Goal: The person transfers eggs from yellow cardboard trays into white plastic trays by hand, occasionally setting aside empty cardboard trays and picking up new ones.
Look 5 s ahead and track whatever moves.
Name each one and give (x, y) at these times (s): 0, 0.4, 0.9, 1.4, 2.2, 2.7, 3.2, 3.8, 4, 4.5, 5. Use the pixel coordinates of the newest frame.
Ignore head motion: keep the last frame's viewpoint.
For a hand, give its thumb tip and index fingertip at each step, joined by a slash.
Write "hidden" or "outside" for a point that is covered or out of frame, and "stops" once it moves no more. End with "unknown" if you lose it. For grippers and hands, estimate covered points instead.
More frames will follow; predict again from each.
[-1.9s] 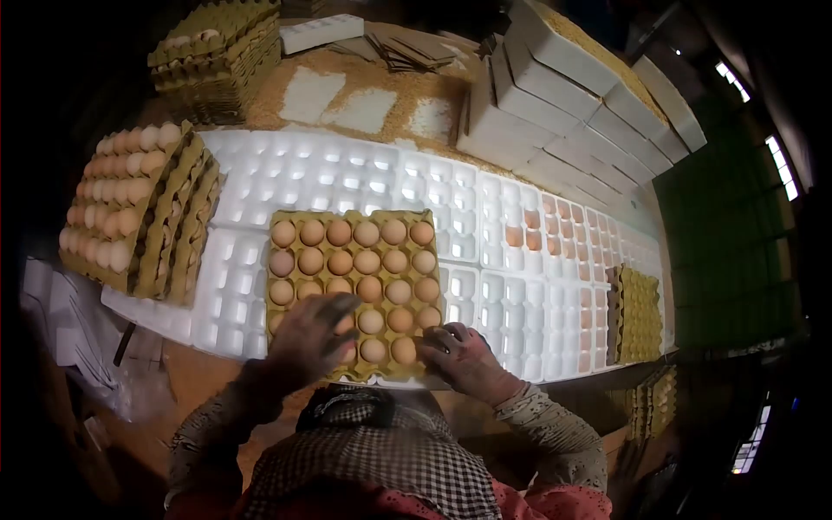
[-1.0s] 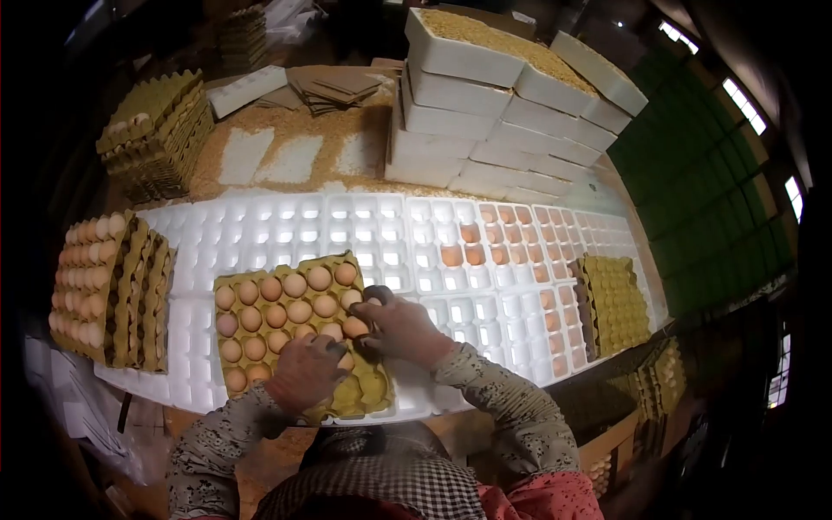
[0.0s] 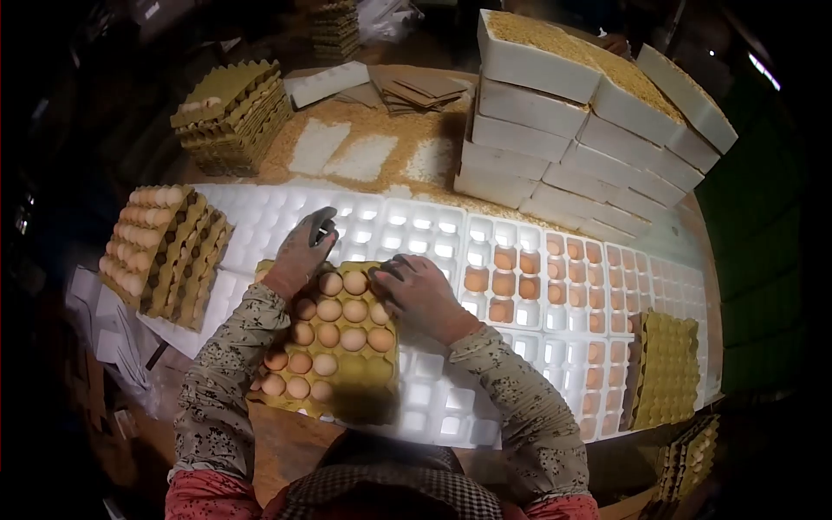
brown egg: (398, 263) (413, 244) hidden hidden hidden hidden hidden hidden hidden hidden hidden
left hand: (338, 240)/(338, 215) (349, 288)/(358, 258) (354, 326)/(361, 293) (321, 283)/(325, 252) (448, 242)/(451, 231) (473, 229)/(473, 212) (293, 272)/(301, 248) (293, 316)/(299, 287) (306, 325)/(310, 292) (327, 257)/(331, 229) (405, 221)/(407, 202)
right hand: (392, 295)/(384, 273) (400, 256)/(398, 240) (392, 314)/(393, 298) (385, 318)/(388, 299) (510, 227)/(517, 219) (504, 234)/(509, 219) (357, 291)/(356, 267) (323, 297)/(331, 265) (320, 279)/(323, 255) (374, 257)/(384, 231) (419, 209)/(426, 198)

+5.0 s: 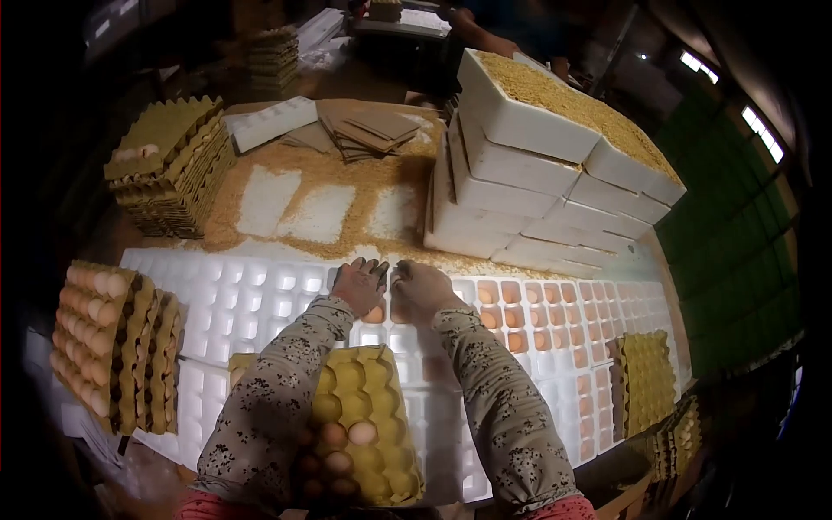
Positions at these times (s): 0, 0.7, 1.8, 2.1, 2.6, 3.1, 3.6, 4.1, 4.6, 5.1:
brown egg: (242, 379) (242, 379) (242, 379) (242, 379) (242, 379) (242, 379) (242, 379) (242, 379) (242, 379) (221, 388)
left hand: (383, 290)/(380, 267) (295, 450)/(298, 419) (395, 417)/(401, 393) (433, 346)/(423, 333) (274, 406)/(275, 376) (286, 507)/(283, 488) (257, 484)/(257, 465) (397, 478)/(400, 458) (325, 405)/(322, 375) (241, 390)/(249, 366)
right hand: (399, 278)/(403, 263) (353, 448)/(344, 412) (470, 378)/(474, 351) (445, 328)/(443, 310) (392, 412)/(382, 389) (318, 510)/(306, 479) (283, 472)/(274, 452) (496, 399)/(505, 377) (486, 370)/(489, 354) (252, 389)/(249, 362)

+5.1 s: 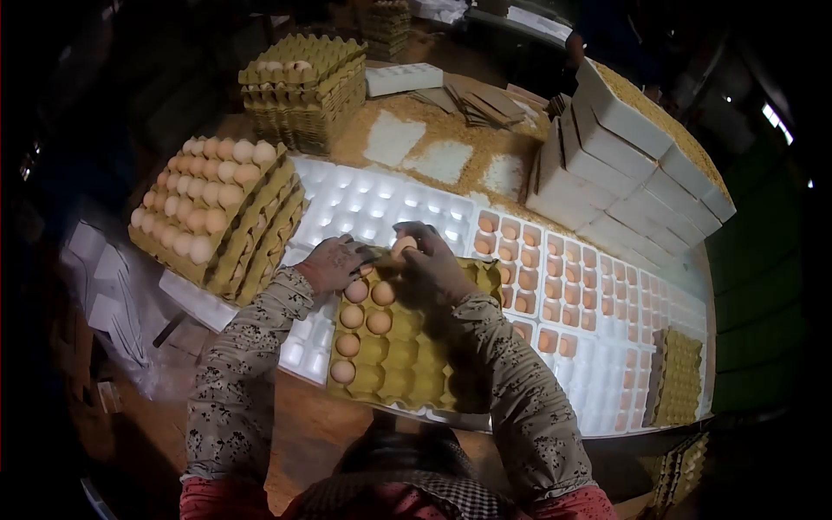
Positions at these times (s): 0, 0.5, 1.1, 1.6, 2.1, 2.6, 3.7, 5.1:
yellow cardboard egg tray: (205, 203) (205, 203) (205, 203) (205, 203) (205, 203) (205, 203) (205, 203) (394, 331)
brown egg: (344, 263) (323, 262) (478, 337) hidden hidden hidden hidden hidden
pinkish egg: (356, 290) (356, 290) (490, 339) hidden hidden hidden hidden hidden
brown egg: (343, 372) (343, 372) (343, 372) (343, 372) (343, 343) (344, 303) hidden hidden
left hand: (356, 275)/(369, 256) (334, 263)/(342, 254) (489, 351)/(501, 323) (547, 403)/(552, 382) (339, 388)/(349, 366) (330, 311)/(339, 283) (351, 325)/(336, 307) (311, 349)/(303, 297)
right hand: (388, 262)/(387, 242) (381, 318)/(379, 293) (572, 372)/(584, 353) (577, 346)/(584, 333) (354, 321)/(345, 307) (355, 357)/(358, 337) (491, 373)/(508, 339) (472, 388)/(486, 355)

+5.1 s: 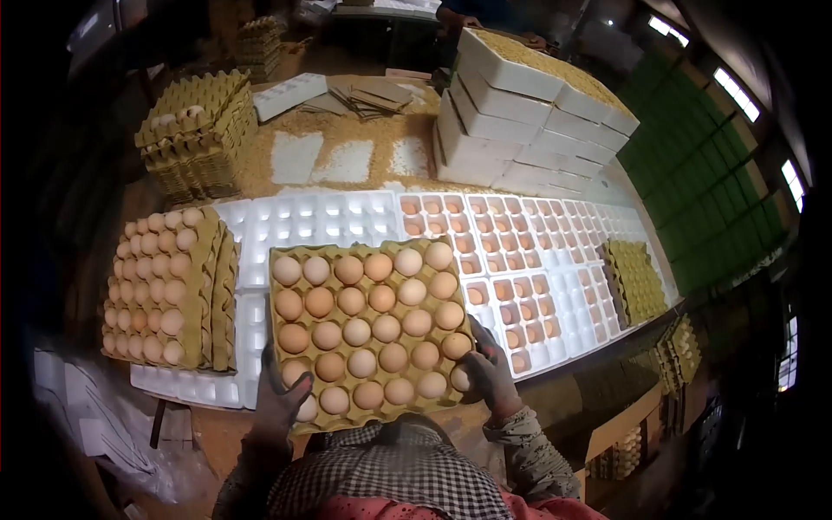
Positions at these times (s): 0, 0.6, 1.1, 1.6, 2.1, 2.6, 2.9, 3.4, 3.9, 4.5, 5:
pale egg: (439, 255) (439, 255) (439, 255) (439, 255) (439, 255) (442, 255) (444, 254) (467, 261) (502, 297) hidden hidden
left hand: (306, 380)/(275, 336) (421, 387)/(430, 352) (424, 344)/(417, 326) (468, 330)/(463, 307) (578, 258)/(571, 250) (481, 246)/(474, 219) (416, 285)/(416, 256) (368, 250)/(371, 253) (390, 286)/(390, 257) (574, 320)/(563, 306) (595, 343)/(592, 330)
right hand: (460, 354)/(458, 322) (472, 383)/(462, 360) (475, 337)/(476, 295) (557, 294)/(570, 269) (561, 255)/(561, 246) (530, 243)/(528, 223) (453, 263)/(441, 240) (458, 268)/(442, 253) (500, 266)/(469, 266) (586, 324)/(586, 308) (590, 296)/(590, 286)

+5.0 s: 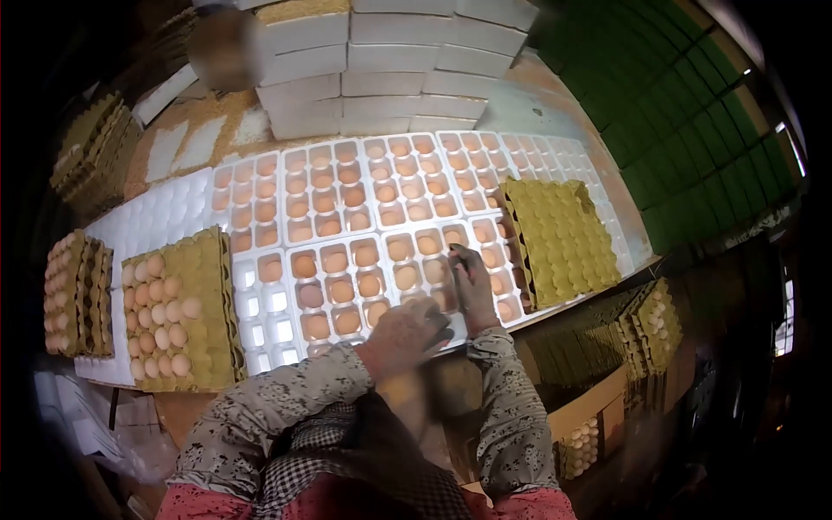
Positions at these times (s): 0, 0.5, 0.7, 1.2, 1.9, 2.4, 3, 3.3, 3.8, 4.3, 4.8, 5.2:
left hand: (439, 344)/(438, 322) (157, 314)/(144, 289) (161, 325)/(158, 302) (169, 347)/(164, 324) (150, 274)/(154, 245) (192, 320)/(217, 303) (304, 342)/(298, 318) (211, 384)/(203, 354) (134, 363)/(126, 333) (148, 328)/(152, 317) (154, 224)/(158, 211) (135, 220)/(137, 201)
right hand: (447, 267)/(449, 252) (215, 320)/(199, 295) (187, 307)/(172, 284) (168, 295)/(172, 274) (291, 324)/(310, 283) (358, 355)/(357, 323) (283, 269)/(278, 258) (233, 311)/(223, 296) (171, 352)/(162, 322) (156, 322)/(149, 298) (172, 224)/(180, 210) (147, 239)/(147, 219)

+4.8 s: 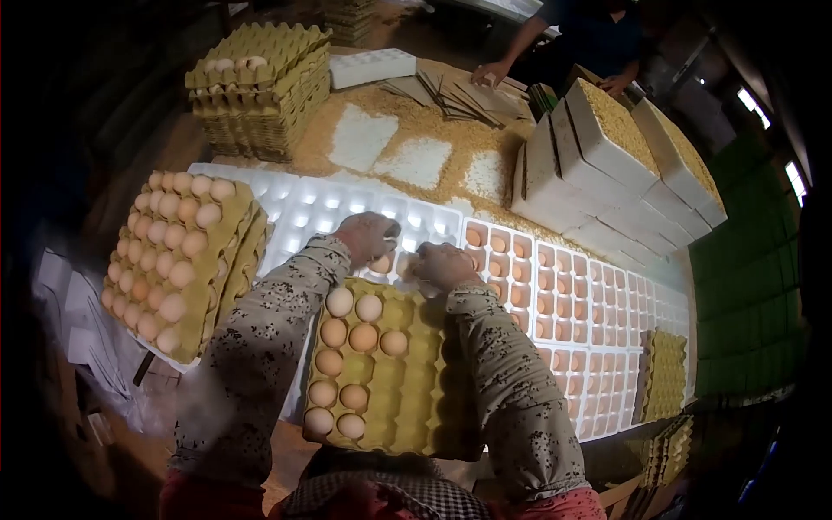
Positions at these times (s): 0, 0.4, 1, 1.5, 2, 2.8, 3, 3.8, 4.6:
pale egg: (339, 302) (339, 302) (339, 294) hidden hidden (269, 24) (267, 29) (258, 64) hidden
left hand: (393, 250)/(392, 232) (377, 236)/(379, 210) (334, 305)/(353, 285) (323, 341)/(337, 324) (330, 351)/(347, 328) (277, 35)/(264, 23) (296, 44)/(290, 38) (323, 344)/(353, 314) (311, 441)/(317, 426)
right hand: (414, 260)/(423, 246) (408, 280)/(412, 253) (366, 316)/(374, 285) (365, 352)/(366, 316) (420, 223)/(432, 210) (471, 283)/(477, 255) (495, 314)/(502, 283) (354, 408)/(346, 378) (346, 393)/(341, 368)

